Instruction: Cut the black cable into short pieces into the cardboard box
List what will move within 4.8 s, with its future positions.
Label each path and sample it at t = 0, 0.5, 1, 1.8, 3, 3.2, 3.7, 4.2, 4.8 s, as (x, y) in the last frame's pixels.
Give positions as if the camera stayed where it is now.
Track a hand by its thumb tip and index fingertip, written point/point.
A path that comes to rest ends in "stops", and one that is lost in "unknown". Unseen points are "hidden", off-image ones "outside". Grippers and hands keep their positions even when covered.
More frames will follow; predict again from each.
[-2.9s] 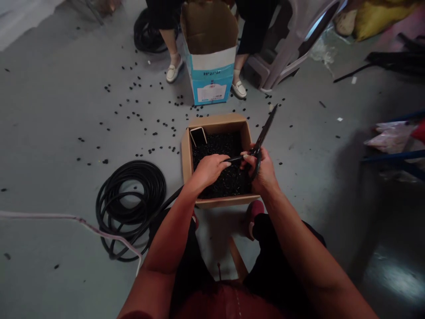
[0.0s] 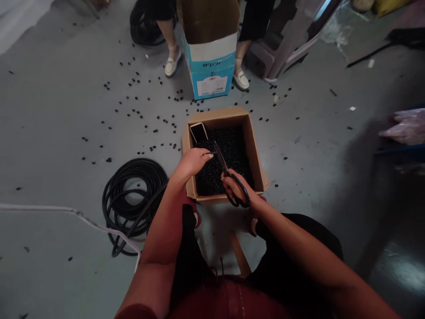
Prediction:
large black scissors: hidden (248, 156) (262, 146) (235, 167) (228, 173) (227, 174) (225, 179) (235, 170) (249, 157)
left hand: (211, 155)/(212, 160) (227, 163)/(232, 165) (237, 164)/(233, 174) (213, 151)/(215, 157) (211, 160)/(209, 166) (210, 162)/(208, 169) (207, 165)/(206, 170) (210, 161)/(207, 170) (226, 173)/(228, 173)

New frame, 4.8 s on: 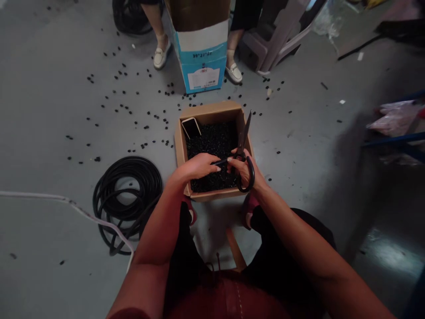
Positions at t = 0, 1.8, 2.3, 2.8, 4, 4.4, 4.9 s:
large black scissors: (242, 152) (225, 165) hidden hidden (253, 148) (245, 150) (232, 162)
left hand: (218, 169)/(221, 169) (208, 150)/(210, 153) (204, 154)/(203, 157) (203, 155)/(204, 156) (225, 160)/(223, 167) (209, 143)/(210, 150) (206, 140)/(211, 140)
right hand: (227, 158)/(233, 152) (217, 170)/(219, 172) unknown

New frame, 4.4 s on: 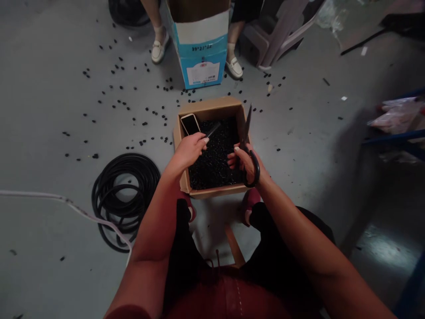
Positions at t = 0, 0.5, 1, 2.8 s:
large black scissors: (245, 147) (231, 159) (231, 159) (222, 170)
left hand: (207, 140)/(209, 146) (204, 136)/(210, 137) (207, 141)/(210, 146) (203, 151)/(200, 158)
right hand: (234, 148)/(234, 148) (222, 164)/(224, 157) (222, 164)/(225, 158) (217, 174)/(220, 177)

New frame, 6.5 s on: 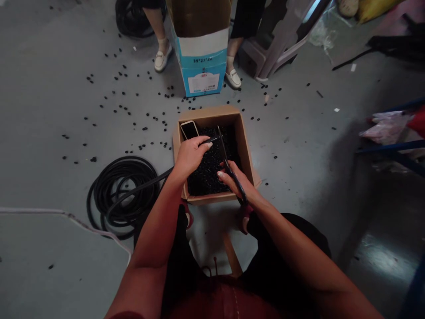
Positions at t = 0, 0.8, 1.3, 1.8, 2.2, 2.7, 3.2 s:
large black scissors: (229, 167) (229, 167) (223, 175) (218, 182) (223, 175) stops
left hand: (209, 143)/(214, 141) (211, 149)/(215, 147) (205, 157)/(206, 157) (200, 163)/(199, 162) (203, 152)/(206, 149) (203, 155)/(207, 152) (204, 157)/(205, 155)
right hand: (218, 174)/(220, 166) (222, 171)/(223, 174) unknown

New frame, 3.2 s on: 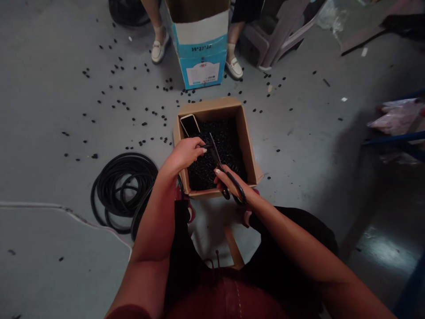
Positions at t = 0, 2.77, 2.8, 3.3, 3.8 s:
right hand: (216, 171)/(216, 177) (219, 172)/(219, 175) stops

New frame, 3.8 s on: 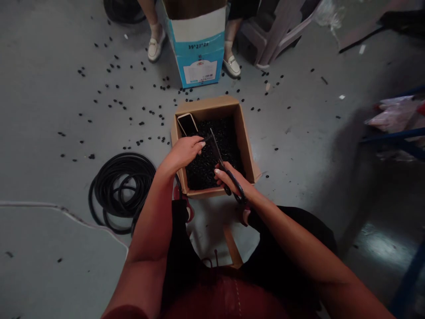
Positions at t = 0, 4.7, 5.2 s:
large black scissors: (223, 165) outside outside
coiled black cable: (125, 191) outside outside
right hand: (215, 171)/(215, 171) outside outside

